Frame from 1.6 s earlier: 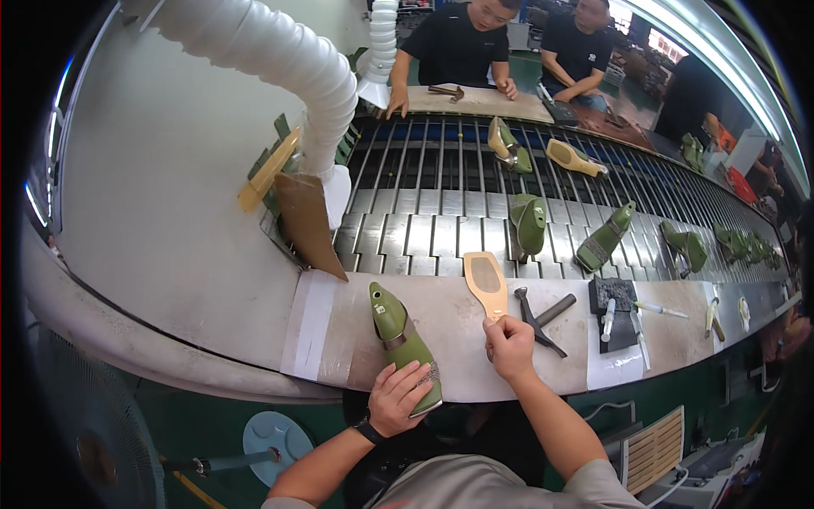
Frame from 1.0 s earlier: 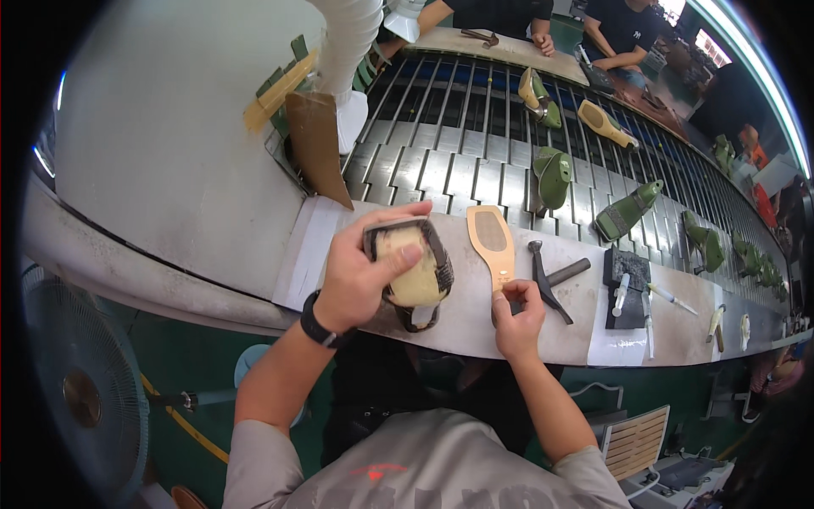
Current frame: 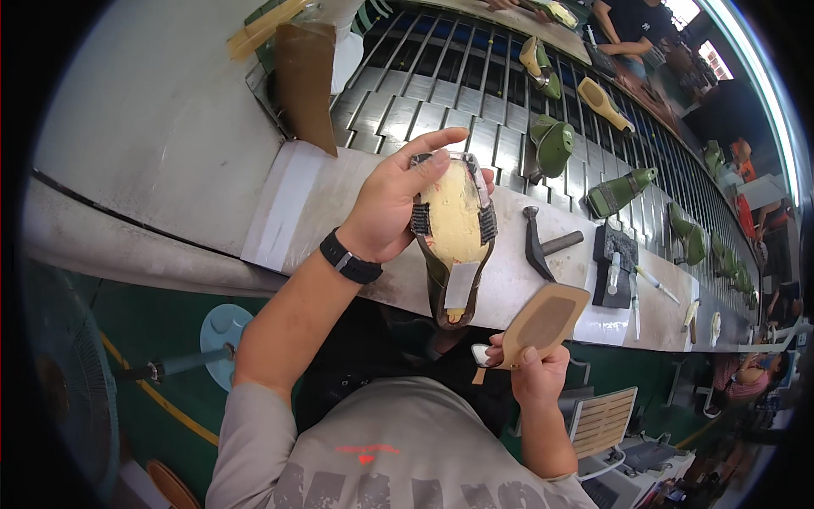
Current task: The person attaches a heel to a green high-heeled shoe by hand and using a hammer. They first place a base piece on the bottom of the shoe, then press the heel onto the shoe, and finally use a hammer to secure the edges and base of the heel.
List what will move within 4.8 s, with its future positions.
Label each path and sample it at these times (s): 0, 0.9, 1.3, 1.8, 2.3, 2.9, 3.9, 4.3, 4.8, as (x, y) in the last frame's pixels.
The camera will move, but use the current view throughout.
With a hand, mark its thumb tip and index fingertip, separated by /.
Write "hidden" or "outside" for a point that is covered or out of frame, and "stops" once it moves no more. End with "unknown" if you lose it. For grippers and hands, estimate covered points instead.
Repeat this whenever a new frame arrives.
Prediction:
green shoe on last: (453, 235) (473, 255) (473, 255) (482, 255) (459, 302) (477, 274) (459, 296) (448, 289) (425, 265)
tan sole with heel: (537, 328) (477, 315) (477, 317) (489, 315) (501, 310) (528, 275) (439, 343) (421, 330) (393, 285)
left hand: (441, 145)/(467, 142) (484, 312)/(503, 235) (486, 311)/(504, 241) (500, 299)/(518, 242) (481, 221)/(531, 236) (507, 205)/(530, 183) (449, 302)/(423, 280) (430, 267)/(407, 245) (369, 195)/(366, 189)
right hand: (523, 341)/(508, 329) (486, 335)/(468, 349) (484, 338)/(467, 353) (497, 333)/(475, 346) (510, 325)/(482, 331) (549, 273)/(510, 270) (444, 365)/(450, 373) (426, 353)/(436, 360) (419, 318)/(434, 337)

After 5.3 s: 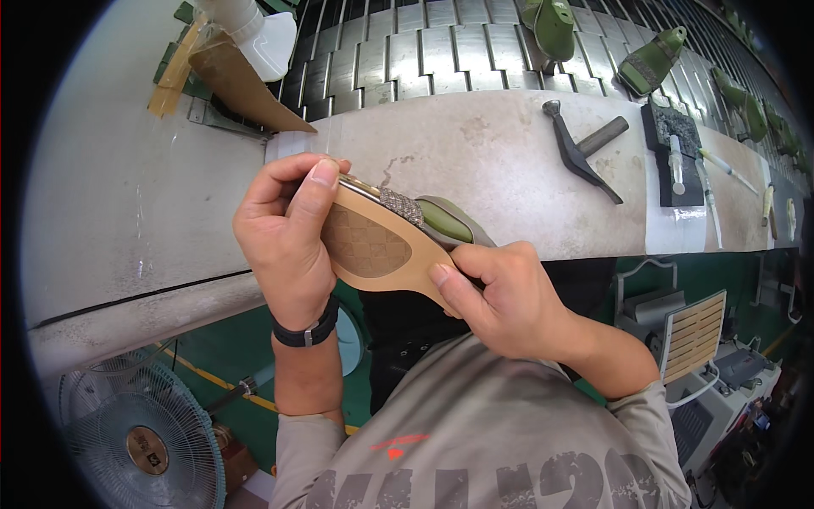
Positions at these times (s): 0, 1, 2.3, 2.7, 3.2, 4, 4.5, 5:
green shoe on last: (426, 216) (503, 243) (403, 212) (404, 210) (444, 207) (454, 214) (454, 212) (439, 214)
tan sole with heel: (392, 252) (537, 223) (425, 260) (425, 258) (473, 205) (482, 211) (482, 209) (455, 200)
left hand: (324, 162)/(324, 155) (359, 345)/(383, 304) (338, 161)/(432, 169) (340, 154)/(433, 164) (440, 92)/(458, 104) (449, 91)/(463, 103) (449, 88)/(461, 101) (391, 124)/(403, 116)
right hand: (437, 274)/(465, 288) (627, 242)/(610, 208) (438, 239)/(417, 208) (442, 229)/(417, 199) (454, 145)/(467, 133) (451, 169)/(493, 183) (456, 181)/(494, 184) (443, 190)/(465, 154)

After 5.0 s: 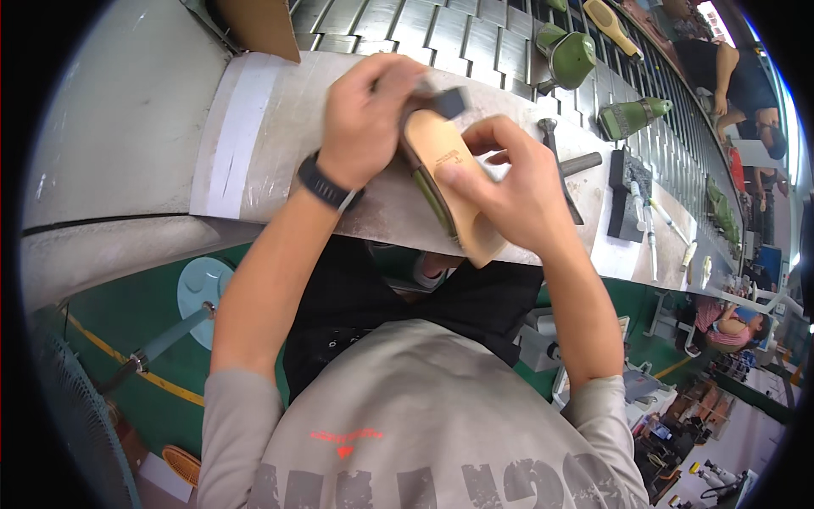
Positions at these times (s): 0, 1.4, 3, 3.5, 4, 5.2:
green shoe on last: (430, 188) (445, 164) (445, 156) (444, 157) (443, 152) (457, 151)
tan sole with heel: (453, 178) (442, 213) (450, 211) (450, 212) (451, 206) (469, 190)
left hand: (421, 75)/(424, 73) (428, 200)/(419, 139) (440, 206)/(419, 139) (439, 205)/(421, 137) (436, 201)/(422, 138) (462, 186)/(441, 114)
right hand: (444, 164)/(473, 135) (461, 200)/(473, 180) unknown

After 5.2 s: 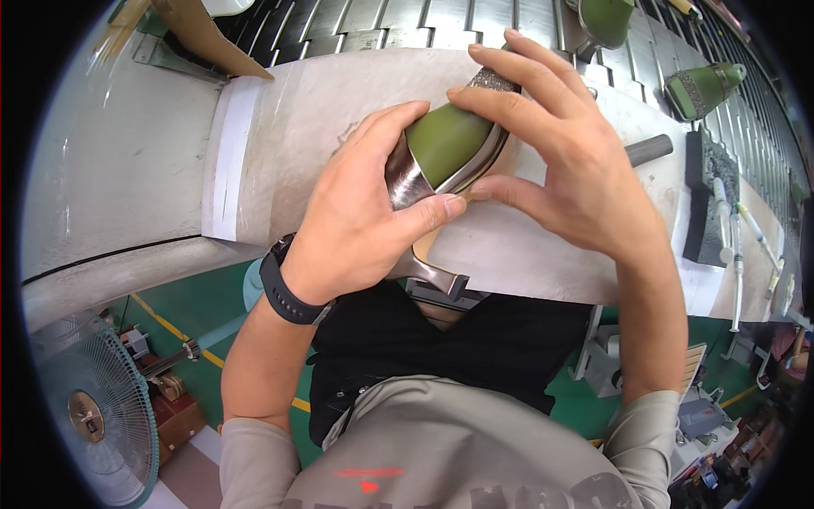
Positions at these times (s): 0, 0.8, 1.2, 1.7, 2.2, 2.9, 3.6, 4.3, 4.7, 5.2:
green shoe on last: (439, 150) (461, 176) (480, 184) (490, 183) (508, 174) (512, 179) (469, 187) (476, 187) (488, 175) (506, 230)
tan sole with heel: (460, 204) (496, 204) (514, 205) (516, 200) (532, 188) (527, 199) (477, 228) (495, 214) (515, 180) (564, 237)
black cobbler's hammer: (642, 153) (599, 186) (638, 235) (636, 178) (640, 77) (523, 333) (525, 333) (510, 359) (599, 262) (701, 450)
left hand: (452, 197)/(418, 104) (481, 219)/(461, 97) (492, 223)/(504, 84) (483, 233)/(508, 93) (493, 238)/(515, 94) (493, 226)/(511, 86) (457, 207)/(466, 143) (462, 213)/(464, 145) (523, 199)/(491, 108) (572, 290)/(651, 86)
right hand: (498, 175)/(469, 94) (618, 190)/(590, 137) (591, 207)/(589, 174) (590, 183)/(590, 140) (594, 85)/(587, 70) (503, 280)/(513, 244) (481, 310)/(488, 263) (466, 323)/(462, 276) (543, 245)/(540, 220) (656, 396)/(709, 327)

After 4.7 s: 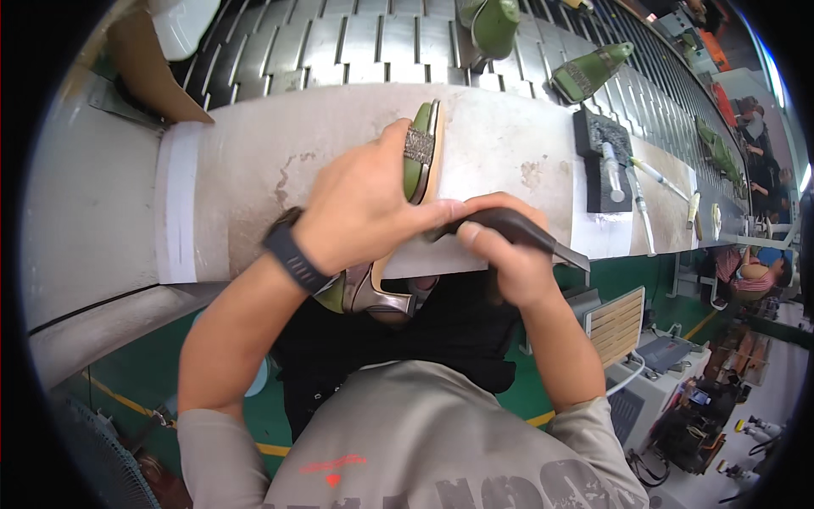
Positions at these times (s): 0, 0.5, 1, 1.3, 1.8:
green shoe on last: (410, 185) (439, 205) (362, 250) (357, 253) (344, 220)
tan sole with heel: (431, 185) (473, 202) (480, 330) (418, 265) (389, 221)
black cobbler's hammer: (509, 229) (613, 296) (655, 336) (529, 366) (496, 327)
left hand: (440, 197)/(404, 131) (487, 237)/(506, 114) (481, 286)/(526, 221) (450, 334)/(421, 304) (411, 274)/(378, 242)
right hand: (462, 229)/(457, 211) (573, 291)/(588, 235) (593, 384)/(601, 279) (479, 369)/(478, 336) (455, 326)/(457, 294)

